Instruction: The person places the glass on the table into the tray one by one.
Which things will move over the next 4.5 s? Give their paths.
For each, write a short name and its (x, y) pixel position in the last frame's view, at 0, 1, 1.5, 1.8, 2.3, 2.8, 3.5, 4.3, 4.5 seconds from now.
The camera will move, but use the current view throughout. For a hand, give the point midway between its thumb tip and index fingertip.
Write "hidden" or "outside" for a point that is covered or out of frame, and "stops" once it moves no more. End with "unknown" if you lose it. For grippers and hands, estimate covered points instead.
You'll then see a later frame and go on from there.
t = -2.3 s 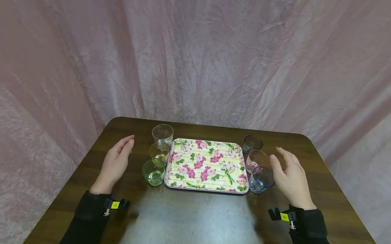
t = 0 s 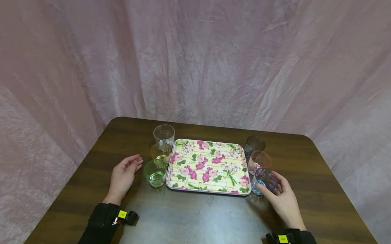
blue glass: (264, 182) (264, 182) (265, 181) (266, 179) (268, 176) (268, 171) (264, 166) (260, 164) (258, 162)
right hand: (263, 176) (260, 178) (262, 176) (263, 175) (266, 172) (267, 167) (263, 162) (260, 160) (258, 158)

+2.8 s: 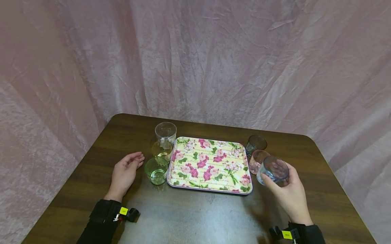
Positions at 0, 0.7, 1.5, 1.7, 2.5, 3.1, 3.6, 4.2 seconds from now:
blue glass: (272, 171) (269, 166) (266, 164) (264, 162) (251, 147) (246, 143) (240, 141) (233, 138)
right hand: (268, 167) (265, 162) (262, 159) (260, 157) (246, 144) (240, 140) (236, 137) (229, 134)

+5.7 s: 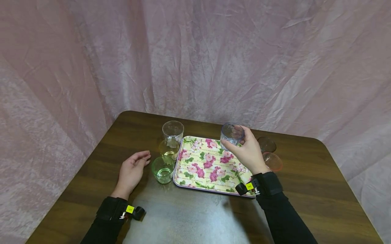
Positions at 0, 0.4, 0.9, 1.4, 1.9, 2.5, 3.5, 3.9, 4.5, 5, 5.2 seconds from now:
blue glass: (232, 136) (229, 136) (225, 137) (221, 137) (218, 136) (217, 136) (210, 136) (206, 135) (201, 137) (196, 137) (195, 137)
right hand: (227, 133) (225, 133) (221, 133) (216, 133) (214, 133) (212, 132) (206, 132) (202, 132) (197, 134) (193, 135) (192, 135)

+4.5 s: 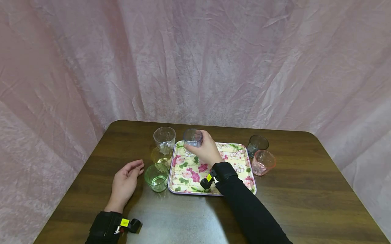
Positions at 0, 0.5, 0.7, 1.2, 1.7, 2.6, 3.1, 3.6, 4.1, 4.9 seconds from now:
blue glass: (193, 140) (189, 141) (188, 142) (187, 142) stops
right hand: (190, 138) (186, 139) (185, 139) (184, 139) (183, 140) (189, 137) (196, 135) (205, 134) (216, 137) (241, 139)

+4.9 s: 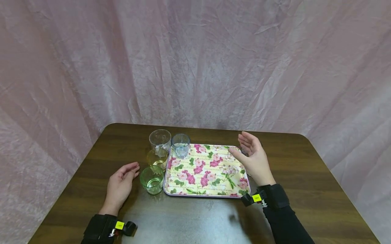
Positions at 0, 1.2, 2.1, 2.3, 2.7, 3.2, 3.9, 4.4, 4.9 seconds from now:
right hand: (235, 141) (261, 148) (253, 157) (253, 158) (252, 159) (252, 161) (252, 161) (253, 158) (253, 155)

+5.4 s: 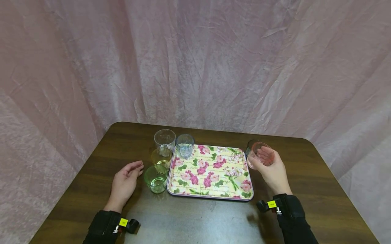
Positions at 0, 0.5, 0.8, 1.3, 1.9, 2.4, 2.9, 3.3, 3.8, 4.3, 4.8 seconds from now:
pink glass: (260, 156) (258, 152) (256, 150) (252, 148) (244, 147) (238, 145) (232, 144) (228, 143) (221, 144) (216, 145) (210, 146)
right hand: (254, 152) (251, 148) (249, 146) (245, 144) (238, 143) (231, 141) (227, 140) (222, 140) (216, 141) (211, 142) (206, 143)

